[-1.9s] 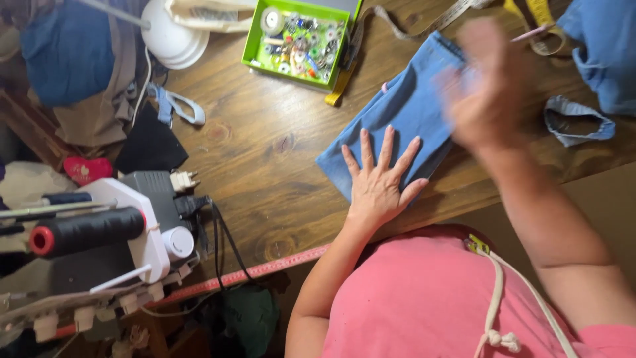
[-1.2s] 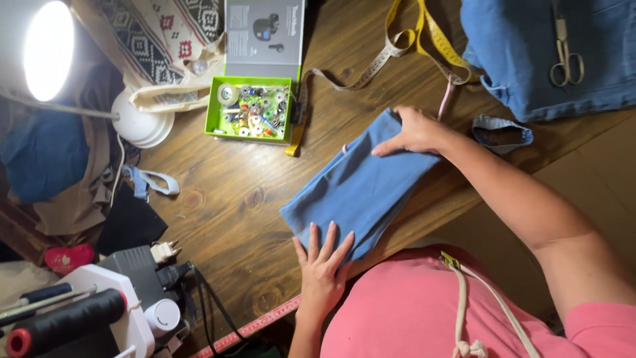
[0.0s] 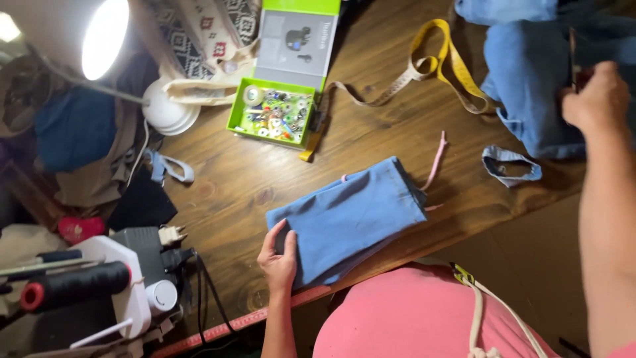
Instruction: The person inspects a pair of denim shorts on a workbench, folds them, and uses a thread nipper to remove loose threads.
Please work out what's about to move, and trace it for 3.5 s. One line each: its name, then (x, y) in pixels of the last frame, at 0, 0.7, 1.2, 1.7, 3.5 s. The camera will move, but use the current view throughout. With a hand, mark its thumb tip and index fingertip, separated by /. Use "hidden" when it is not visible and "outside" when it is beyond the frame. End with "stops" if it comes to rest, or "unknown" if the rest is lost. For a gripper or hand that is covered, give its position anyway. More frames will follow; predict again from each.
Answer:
folded denim garment with pink drawstring: (346, 221) (350, 108) outside outside hidden
blue jeans with red patch and brass button: (547, 89) (547, 89) (547, 89) (547, 89) (323, 223)
metal scissors: (574, 65) hidden hidden (592, 76) hidden
left hand: (290, 233)/(280, 222) (259, 178)/(230, 156) (315, 219)/(315, 213) (436, 175)/(425, 158) (365, 297)/(359, 246)
right hand: (568, 89)/(585, 76) (364, 80)/(367, 73) outside (568, 91)/(598, 72) (468, 172)/(465, 167)

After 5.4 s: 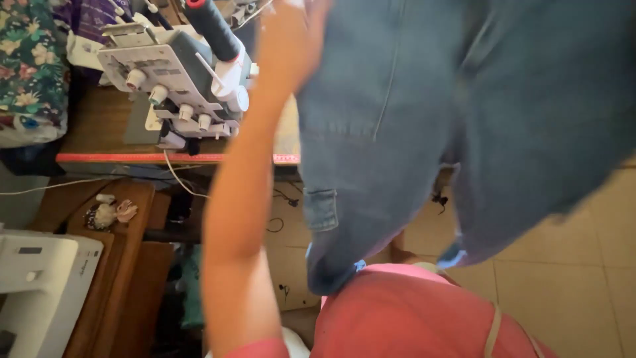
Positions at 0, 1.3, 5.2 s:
blue jeans with red patch and brass button: (452, 119) (415, 122) (415, 119)
left hand: (324, 21)/(317, 46) (382, 86)/(388, 67) unknown
right hand: (585, 55)/(605, 69) (408, 83)/(405, 82) (404, 54)/(401, 56)

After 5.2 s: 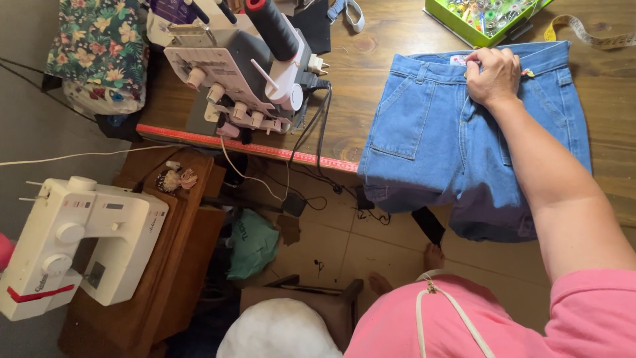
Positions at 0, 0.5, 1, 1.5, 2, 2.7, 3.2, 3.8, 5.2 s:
blue hardcover notebook: hidden hidden (211, 325) (380, 49) (372, 27) (361, 21) (359, 22) (356, 24) (360, 10)
right hand: (472, 63)/(468, 64) (473, 79)/(472, 62) (470, 74)/(467, 67) (460, 74)/(461, 71) (464, 72)/(461, 69) (462, 71)/(460, 69) (462, 70)/(461, 68) (474, 69)/(471, 65) (466, 65)/(464, 63)

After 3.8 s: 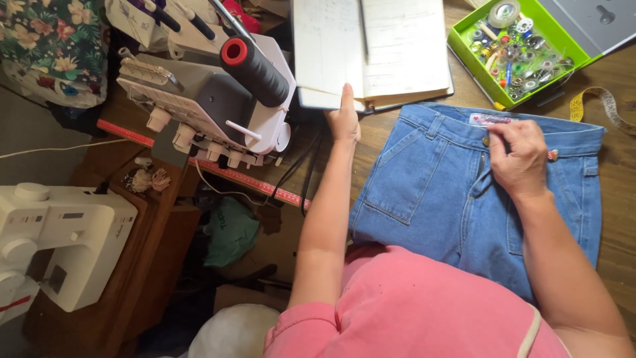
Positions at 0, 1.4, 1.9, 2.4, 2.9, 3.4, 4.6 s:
left hand: (345, 84)/(345, 83) (325, 86)/(342, 35) (391, 96)/(388, 72) (404, 98)/(397, 69) (355, 89)/(354, 91) (356, 94)/(317, 82) (348, 101)/(353, 107)
right hand: (492, 132)/(490, 127) (485, 129)/(483, 126) (487, 130)/(485, 127) (486, 130)/(484, 126) (486, 130)/(484, 127) (484, 129)/(482, 126) (502, 109)/(516, 113)

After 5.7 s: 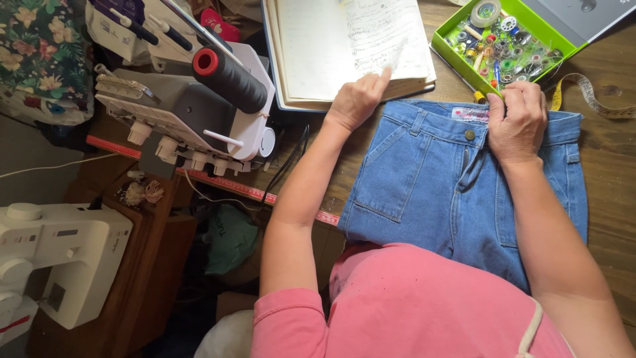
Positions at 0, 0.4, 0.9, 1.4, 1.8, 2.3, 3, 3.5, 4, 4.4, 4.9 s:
green box of bobbins and sewing supplies: (503, 46) (503, 46) (503, 46) (503, 46) (503, 46) (493, 38) (496, 22) stops
left hand: (380, 80)/(390, 67) (352, 88)/(357, 74) (382, 97)/(366, 71) (383, 93)/(375, 86) (368, 81)/(364, 85) (380, 97)/(378, 90) (373, 76)/(372, 81) (324, 98)/(327, 114) (396, 87)/(388, 87) (387, 76)/(390, 75) (356, 72)/(348, 69)
right hand: (492, 93)/(502, 98) (490, 93)/(501, 98) (491, 93)/(501, 97) (491, 94)/(502, 97) (490, 94)/(501, 98) (474, 82)/(488, 88) (473, 65)/(482, 70) stops

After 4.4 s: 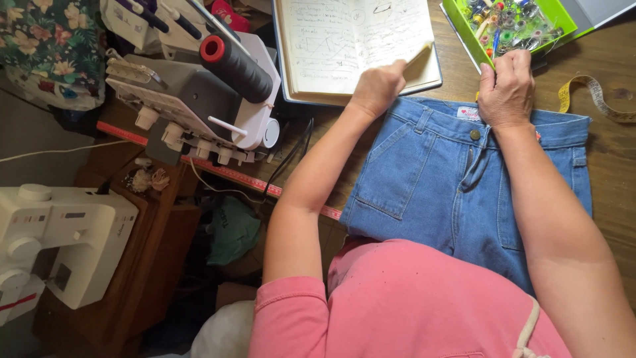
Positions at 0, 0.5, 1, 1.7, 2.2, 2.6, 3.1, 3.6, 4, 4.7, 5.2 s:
blue hardcover notebook: (358, 47) (359, 46) (363, 45) (388, 40) (387, 49) (383, 54) (387, 55) (387, 56) (386, 53) (386, 51) (389, 56)
left hand: (398, 72)/(401, 71) (367, 67)/(359, 64) (331, 86)/(318, 58) (431, 96)/(431, 62) (350, 98)/(357, 70) (399, 74)/(414, 41) (384, 100)/(374, 76) (357, 89)/(368, 77) (426, 70)/(404, 30) (381, 105)/(380, 73) (472, 112)/(446, 72)
right hand: (485, 64)/(494, 68) (486, 64)/(494, 69) (449, 63)/(456, 59) (473, 46)/(483, 33) (482, 157)/(513, 126) (508, 173)/(532, 141) (520, 175)/(546, 141) stops

